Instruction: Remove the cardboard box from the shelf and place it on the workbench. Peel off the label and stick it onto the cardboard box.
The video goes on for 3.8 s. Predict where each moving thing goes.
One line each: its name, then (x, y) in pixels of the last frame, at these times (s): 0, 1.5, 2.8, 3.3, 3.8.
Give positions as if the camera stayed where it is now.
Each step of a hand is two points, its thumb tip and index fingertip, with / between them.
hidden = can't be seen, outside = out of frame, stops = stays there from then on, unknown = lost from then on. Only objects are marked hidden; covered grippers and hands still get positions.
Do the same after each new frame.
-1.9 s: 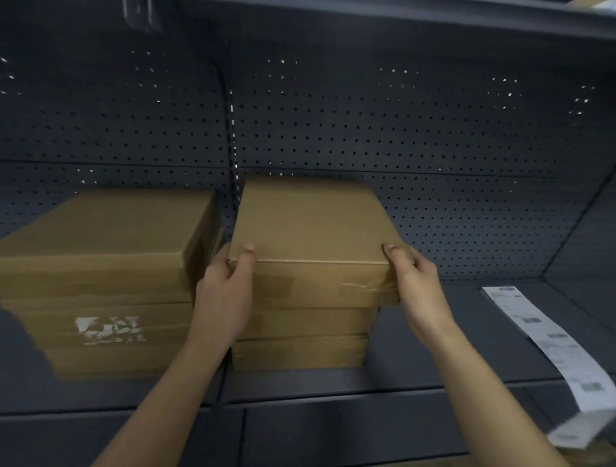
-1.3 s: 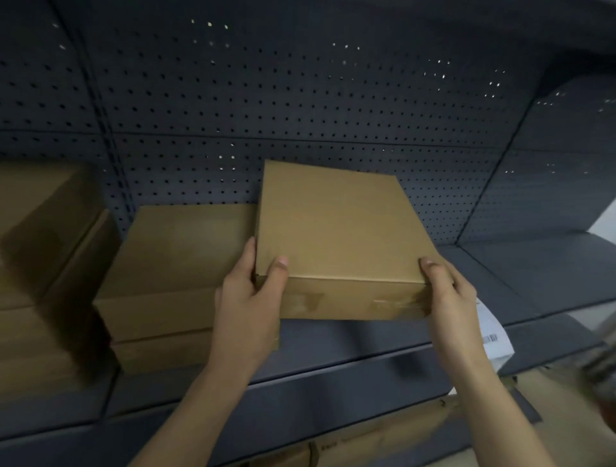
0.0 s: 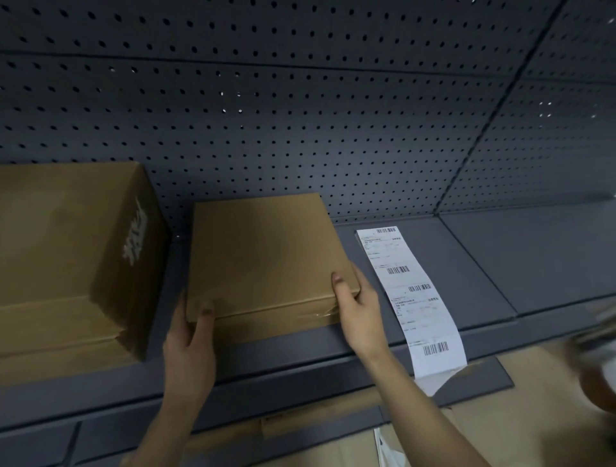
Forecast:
strip of white shipping labels: (412, 299) (425, 307) (443, 302) (440, 297) (437, 296)
single white shipping label: (426, 325) (428, 325) (472, 376) (457, 360) (449, 355)
left hand: (203, 297)/(192, 283) (429, 369)/(426, 385) (440, 318)/(449, 325) (442, 321)/(446, 325) (441, 330)/(450, 335)
right hand: (335, 275)/(335, 265) (458, 346)/(456, 320) (448, 333)/(442, 321) (449, 334)/(444, 321) (448, 340)/(453, 337)

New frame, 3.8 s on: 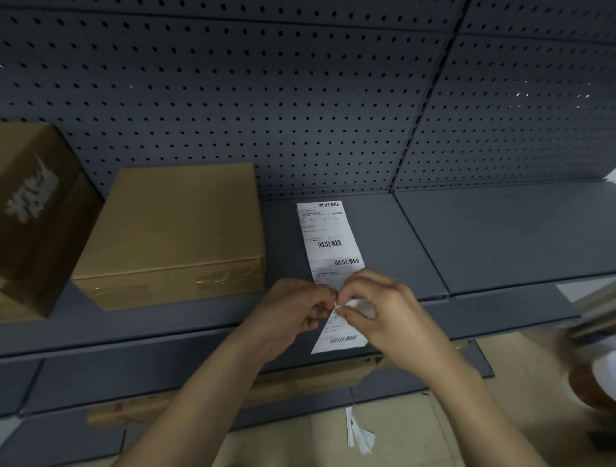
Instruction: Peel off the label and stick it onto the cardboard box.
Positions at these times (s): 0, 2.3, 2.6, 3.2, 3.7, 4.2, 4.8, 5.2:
strip of white shipping labels: (334, 265) hidden (329, 245) (340, 285) (335, 295) (202, 201) stops
single white shipping label: (343, 325) (343, 314) (348, 285) (366, 222) (348, 190) (310, 205) (197, 217) (132, 205)
right hand: (338, 309)/(341, 306) (374, 266)/(376, 268) (366, 226)/(370, 226) (403, 157)/(403, 156) (401, 133)/(400, 131) (333, 155)/(333, 153) (202, 156)/(191, 147) (125, 126)/(121, 87)

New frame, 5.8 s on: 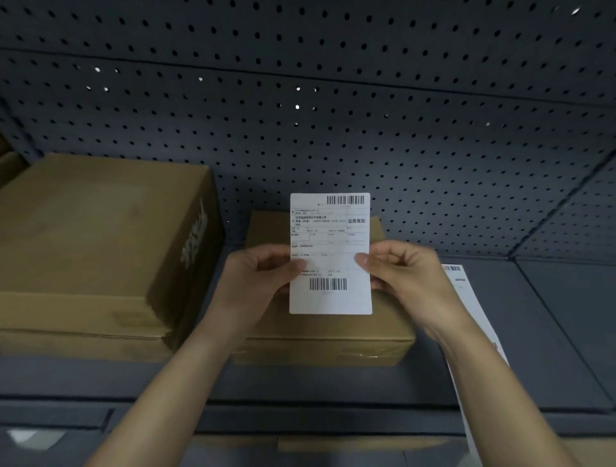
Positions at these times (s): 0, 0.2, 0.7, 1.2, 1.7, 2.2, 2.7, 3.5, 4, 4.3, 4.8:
single white shipping label: (330, 253) (327, 255) (327, 256) (328, 260) (327, 261) (325, 268) (322, 272) stops
left hand: (302, 263)/(308, 252) (299, 271)/(306, 251) (304, 277)/(311, 255) (313, 298)/(311, 262) (311, 302)/(310, 261) (308, 296)/(295, 244) (288, 294)/(275, 267) (277, 281)/(260, 243) (277, 280)/(262, 248) (275, 285)/(264, 251) (273, 285)/(262, 252)
right hand: (359, 258)/(354, 255) (354, 263)/(350, 259) (349, 275)/(349, 260) (348, 283)/(351, 267) (347, 288)/(351, 270) (346, 284)/(358, 244) (346, 312)/(333, 297) (335, 285)/(322, 250) (327, 288)/(316, 251) (320, 308)/(299, 277) (293, 254)/(287, 223)

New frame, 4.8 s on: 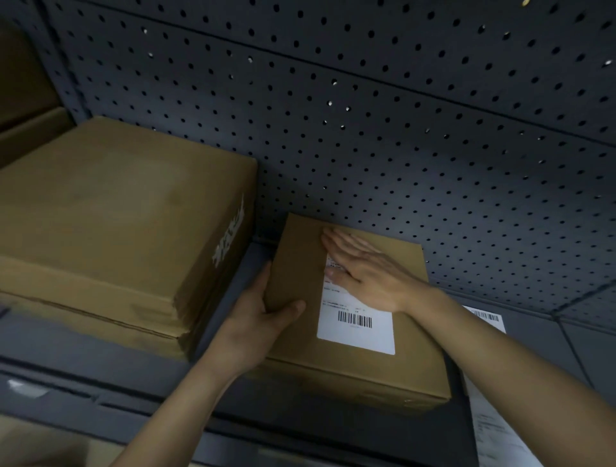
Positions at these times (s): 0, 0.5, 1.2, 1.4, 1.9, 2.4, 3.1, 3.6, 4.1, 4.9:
left hand: (302, 302)/(296, 263) (290, 285)/(287, 257) (288, 286)/(287, 259) (288, 287)/(290, 260) (284, 289)/(279, 260) (287, 287)/(280, 255) (289, 287)/(281, 254) (312, 279)/(314, 235) (361, 290)/(347, 250) (293, 298)/(279, 258)
right hand: (327, 270)/(324, 234) (324, 380)/(318, 319) (319, 275)/(333, 229) (314, 294)/(339, 235) (245, 423)/(284, 336) (349, 398)/(383, 301) (342, 290)/(358, 248) (385, 273)/(393, 241) (362, 279)/(367, 246) (415, 309)/(430, 282)

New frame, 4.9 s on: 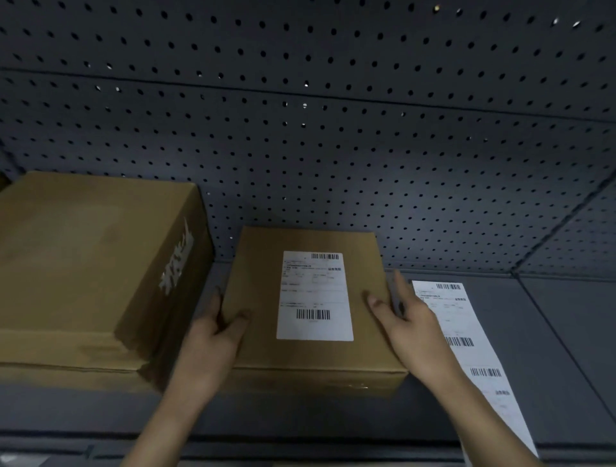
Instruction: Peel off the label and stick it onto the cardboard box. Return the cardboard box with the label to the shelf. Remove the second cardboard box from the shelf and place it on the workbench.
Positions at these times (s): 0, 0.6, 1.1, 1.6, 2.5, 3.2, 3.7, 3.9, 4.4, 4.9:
cardboard box with red side sticker: (310, 308) (308, 307) (402, 320) outside outside outside stops
single white shipping label: (315, 296) (316, 297) (417, 323) outside outside outside outside stops
left hand: (251, 308)/(232, 273) (239, 323)/(236, 294) (314, 337)/(305, 291) outside outside outside outside/(602, 434) outside outside outside
right hand: (368, 294)/(381, 266) (373, 311)/(368, 294) (503, 365)/(504, 326) outside outside outside outside outside/(570, 382) outside/(293, 445) (127, 294)/(156, 263)

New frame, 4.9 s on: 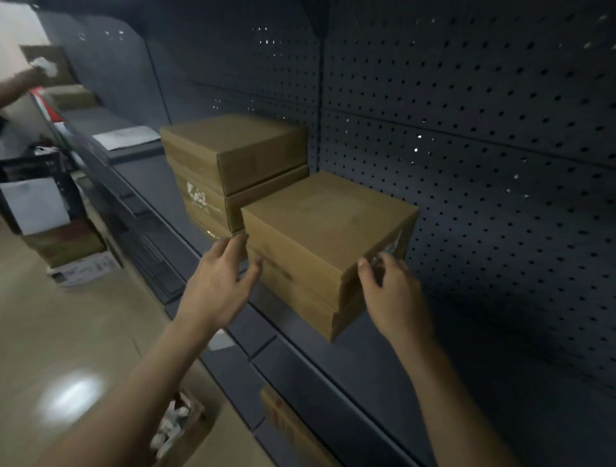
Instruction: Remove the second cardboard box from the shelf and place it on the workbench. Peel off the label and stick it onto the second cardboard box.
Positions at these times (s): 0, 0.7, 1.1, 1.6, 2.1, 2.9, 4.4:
cardboard box with torn white sticker residue: (329, 231) (316, 229) (341, 237) (467, 320) (524, 391) (505, 380) (505, 380)
left hand: (262, 254)/(247, 235) (284, 194)/(278, 191) (300, 205)/(302, 197) (402, 273)/(396, 274) (450, 356)/(444, 337) (428, 322)/(419, 297) outside
right hand: (361, 257)/(377, 249) (364, 220)/(368, 223) (403, 238)/(413, 237) (585, 352)/(582, 338) outside outside outside

